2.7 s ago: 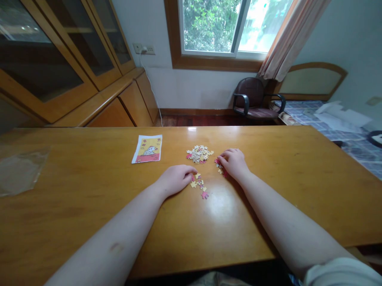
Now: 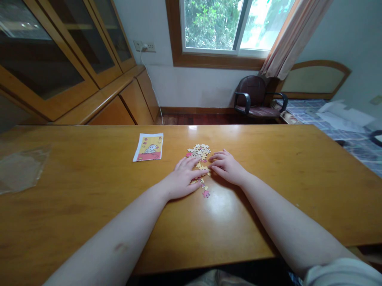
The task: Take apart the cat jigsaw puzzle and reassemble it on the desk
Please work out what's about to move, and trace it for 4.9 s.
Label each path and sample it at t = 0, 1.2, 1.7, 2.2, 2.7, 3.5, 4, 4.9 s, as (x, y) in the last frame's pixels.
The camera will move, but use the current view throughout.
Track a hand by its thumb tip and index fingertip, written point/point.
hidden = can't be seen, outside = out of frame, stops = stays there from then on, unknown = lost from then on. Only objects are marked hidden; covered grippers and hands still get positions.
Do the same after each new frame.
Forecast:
left hand: (201, 183)/(209, 173) (200, 183)/(207, 178) (196, 177)/(201, 176) (191, 171)/(195, 162) (191, 171)/(194, 160) (193, 171)/(198, 169) (193, 172)/(199, 167) (186, 166)/(193, 165)
right hand: (212, 168)/(209, 171) (207, 171)/(202, 166) (211, 164)/(211, 162) (210, 167)/(207, 165) (207, 171)/(205, 158) (208, 169)/(206, 162) (203, 181)/(198, 166) (209, 165)/(207, 166)

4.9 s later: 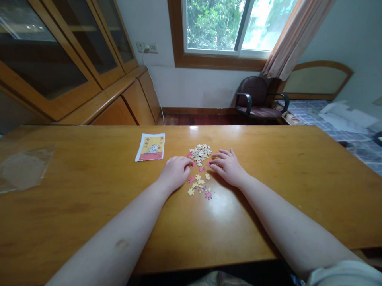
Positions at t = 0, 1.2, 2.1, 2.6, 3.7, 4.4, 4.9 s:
left hand: (188, 166)/(194, 165) (191, 171)/(199, 165) (195, 170)/(195, 173) (198, 171)/(197, 156) (197, 172)/(198, 163) stops
right hand: (211, 166)/(209, 166) (204, 179)/(201, 164) (207, 175)/(205, 172) (206, 172)/(204, 155) (210, 168)/(206, 167) (211, 164)/(210, 154) (213, 165)/(210, 165)

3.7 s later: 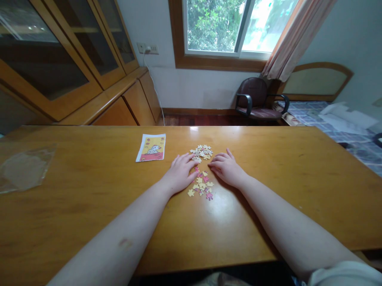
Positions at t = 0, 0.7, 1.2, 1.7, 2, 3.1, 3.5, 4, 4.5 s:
left hand: (197, 172)/(199, 164) (198, 172)/(200, 163) (197, 172)/(200, 163) (200, 177)/(204, 169) (200, 180)/(205, 169) (200, 175)/(204, 168) (199, 175)/(201, 165) stops
right hand: (211, 168)/(207, 168) (212, 165)/(210, 155) (213, 165)/(211, 166) (212, 168)/(208, 166) (211, 169)/(207, 167) (213, 164)/(212, 153) (212, 165)/(210, 160) (209, 170)/(206, 159) (213, 164)/(210, 159)

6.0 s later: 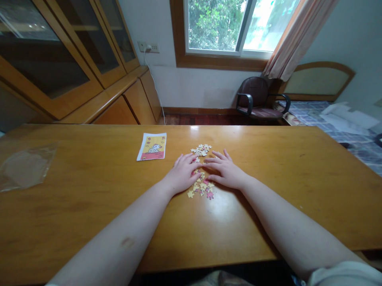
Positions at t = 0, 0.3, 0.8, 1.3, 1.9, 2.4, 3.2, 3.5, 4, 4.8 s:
left hand: (200, 173)/(202, 166) (199, 171)/(201, 163) (201, 175)/(203, 163) (201, 172)/(204, 164) (200, 175)/(205, 171) (200, 175)/(204, 172) (200, 173)/(203, 162) (201, 172)/(202, 158) (199, 171)/(200, 164) (196, 166)/(196, 164)
right hand: (207, 178)/(202, 167) (207, 178)/(203, 166) (210, 167)/(209, 163) (208, 174)/(205, 164) (206, 178)/(204, 167) (207, 178)/(205, 168) (208, 175)/(204, 161) (206, 182)/(201, 162) (206, 183)/(200, 167) (207, 185)/(201, 175)

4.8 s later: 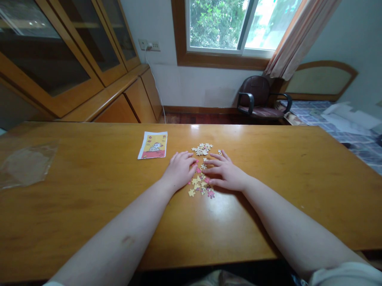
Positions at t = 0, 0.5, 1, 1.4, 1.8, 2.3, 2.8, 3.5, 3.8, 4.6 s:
left hand: (196, 165)/(197, 163) (197, 166)/(199, 162) (198, 167)/(199, 162) (197, 167)/(199, 162) (199, 167)/(201, 159) (202, 169)/(203, 156) (201, 169)/(204, 162) stops
right hand: (207, 184)/(202, 174) (213, 165)/(213, 167) (212, 169)/(209, 170) (210, 171)/(207, 164) (210, 171)/(207, 166) (214, 162)/(213, 159) (213, 164)/(211, 160) (210, 170)/(208, 162) (209, 171)/(207, 160) (210, 169)/(206, 165)

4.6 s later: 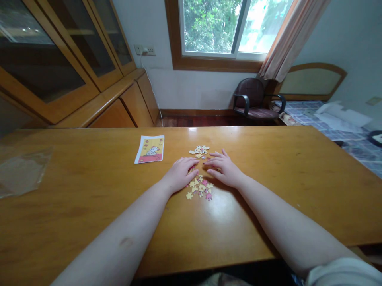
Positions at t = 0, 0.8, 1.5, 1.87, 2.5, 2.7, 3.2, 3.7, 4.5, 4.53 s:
left hand: (198, 171)/(200, 163) (200, 177)/(203, 174) (196, 170)/(198, 165) stops
right hand: (207, 171)/(203, 167) (206, 171)/(205, 157) (215, 159)/(214, 155) (207, 168)/(207, 154) (213, 143)/(211, 140) (212, 159)/(215, 143) (208, 156)/(207, 147) (213, 150)/(215, 153) (210, 155)/(210, 156) (210, 156)/(210, 156)

